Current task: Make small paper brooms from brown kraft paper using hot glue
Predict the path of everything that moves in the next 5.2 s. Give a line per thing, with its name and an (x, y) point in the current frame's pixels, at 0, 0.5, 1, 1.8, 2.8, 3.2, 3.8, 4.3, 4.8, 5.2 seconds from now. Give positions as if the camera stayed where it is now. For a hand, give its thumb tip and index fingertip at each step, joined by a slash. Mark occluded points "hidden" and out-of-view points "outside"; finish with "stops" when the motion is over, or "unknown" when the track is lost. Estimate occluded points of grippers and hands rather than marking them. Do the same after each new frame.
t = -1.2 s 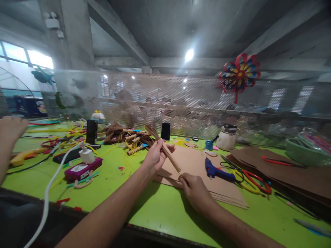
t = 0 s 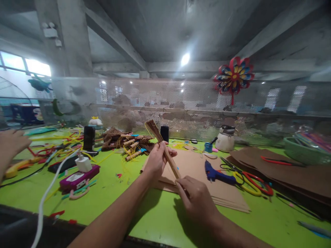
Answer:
small brown paper broom with yellow string: (164, 151) (167, 151) (165, 153) (162, 157) (168, 155) (179, 148) (199, 144) (199, 143) (180, 154) (182, 168)
left hand: (166, 143)/(167, 144) (172, 147)/(172, 147) (167, 147)/(168, 147) (161, 148)/(163, 147) (170, 150)/(169, 151) (175, 150)/(184, 152) (193, 176)/(191, 184) (199, 199)/(201, 201) (177, 161)/(188, 150) (185, 173)/(184, 174)
right hand: (180, 185)/(175, 189) (175, 186)/(172, 184) (176, 181)/(178, 169) (179, 183)/(182, 196) (178, 175)/(176, 176) (188, 163)/(184, 171) (201, 153)/(196, 156) (200, 154)/(196, 156) (189, 167)/(185, 172) (202, 181)/(194, 192)

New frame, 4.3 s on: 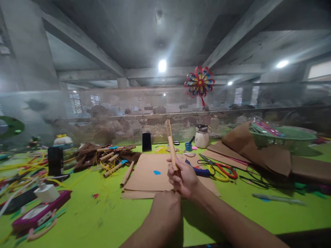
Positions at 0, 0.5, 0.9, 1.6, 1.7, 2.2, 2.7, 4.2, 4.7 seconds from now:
small brown paper broom with yellow string: (172, 148) (156, 162) (157, 175) (166, 186) (167, 187) (168, 187) (163, 185) (163, 177) (164, 181)
left hand: (177, 201)/(180, 202) (149, 170)/(159, 158) (160, 179)/(160, 180) (169, 191)/(165, 194) (169, 189)/(164, 195) (169, 195)/(164, 195) (165, 192)/(160, 191) unknown
right hand: (174, 158)/(170, 161) (165, 173)/(161, 178) (175, 184)/(168, 195) (183, 179)/(189, 189) (183, 179)/(191, 189) (189, 180)/(199, 186) (211, 172)/(213, 175) (181, 176)/(182, 178) (185, 181)/(181, 182)

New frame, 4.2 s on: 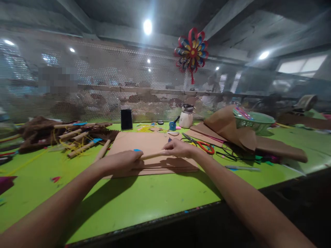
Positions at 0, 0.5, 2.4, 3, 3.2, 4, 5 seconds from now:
small brown paper broom with yellow string: (142, 158) (143, 161) (143, 162) (141, 161) (140, 155) (146, 159) (140, 170)
small kraft paper wrapping piece: hidden hidden (194, 129) (176, 130) (146, 177) (153, 169) (149, 168)
right hand: (162, 156)/(163, 157) (166, 160)/(161, 161) (198, 133)/(198, 134) (190, 152)/(186, 153) (161, 199)/(152, 202) (161, 175)/(157, 180) (154, 167)/(152, 169)

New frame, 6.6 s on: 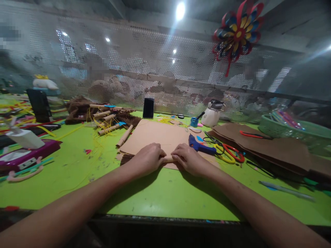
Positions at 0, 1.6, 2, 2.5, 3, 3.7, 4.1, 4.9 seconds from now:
small brown paper broom with yellow string: (158, 159) (158, 161) (159, 160) (158, 158) (158, 157) (159, 151) (159, 149) (162, 144)
small kraft paper wrapping piece: (168, 158) (169, 159) (170, 159) (170, 158) (170, 157) (170, 152) (169, 150) (169, 147)
left hand: (171, 159)/(162, 164) (169, 160)/(164, 163) (171, 160)/(168, 162) (169, 158)/(165, 163) (166, 158)/(161, 160) (164, 150)/(160, 155) (164, 150)/(160, 154) (164, 148)/(162, 148)
right hand: (174, 157)/(171, 161) (175, 159)/(173, 161) (174, 158)/(173, 162) (175, 160)/(176, 164) (175, 156)/(172, 156) (175, 155)/(177, 156) (174, 153)/(177, 154) (175, 149)/(179, 154)

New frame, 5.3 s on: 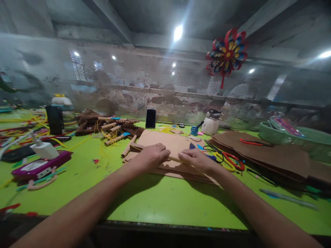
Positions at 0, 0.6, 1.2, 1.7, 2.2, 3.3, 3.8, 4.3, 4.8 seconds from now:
small brown paper broom with yellow string: (163, 155) (169, 131) (174, 130) (167, 137) (165, 137) (163, 132) (163, 132) (171, 135) (170, 138)
small kraft paper wrapping piece: (174, 158) (177, 143) (179, 144) (169, 149) (169, 150) (164, 145) (164, 148) (173, 152) (173, 153)
left hand: (168, 159)/(166, 159) (166, 142)/(167, 143) (181, 141)/(185, 143) (171, 141)/(173, 142) (167, 138)/(170, 140) (164, 136)/(170, 136) (163, 139)/(170, 140) (173, 145)/(179, 145) (173, 146)/(176, 147)
right hand: (179, 155)/(182, 164) (182, 148)/(179, 155) (184, 147)/(180, 157) (177, 168)/(176, 181) (171, 172)/(169, 177) (166, 185)/(168, 202) (174, 179)/(168, 175) (174, 166)/(171, 177) (177, 166)/(167, 175)

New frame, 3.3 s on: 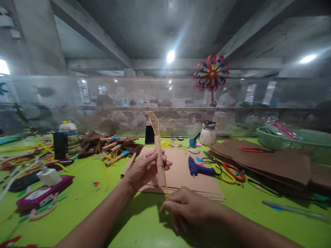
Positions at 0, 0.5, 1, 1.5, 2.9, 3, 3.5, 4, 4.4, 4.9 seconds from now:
small brown paper broom with yellow string: (158, 150) (157, 151) (166, 153) (165, 156) (162, 157) (160, 159) (160, 160) (159, 158) (160, 156) (163, 159)
small kraft paper wrapping piece: (160, 163) (159, 166) (169, 169) (168, 170) (165, 169) (163, 168) (164, 170) (163, 168) (163, 166) (165, 169)
left hand: (159, 154)/(165, 154) (158, 158)/(164, 158) (168, 162)/(174, 162) (168, 163)/(172, 164) (167, 162)/(167, 162) (166, 162)/(165, 163) (167, 161)/(163, 163) (166, 163)/(164, 164) (164, 159)/(165, 160) (164, 158)/(169, 158)
right hand: (163, 204)/(168, 223) (170, 197)/(166, 193) (170, 183)/(169, 195) (173, 184)/(164, 193) (169, 180)/(172, 188) (171, 178)/(172, 184) (171, 187)/(175, 193) (171, 198)/(173, 203) (164, 211)/(174, 216) (173, 178)/(171, 181)

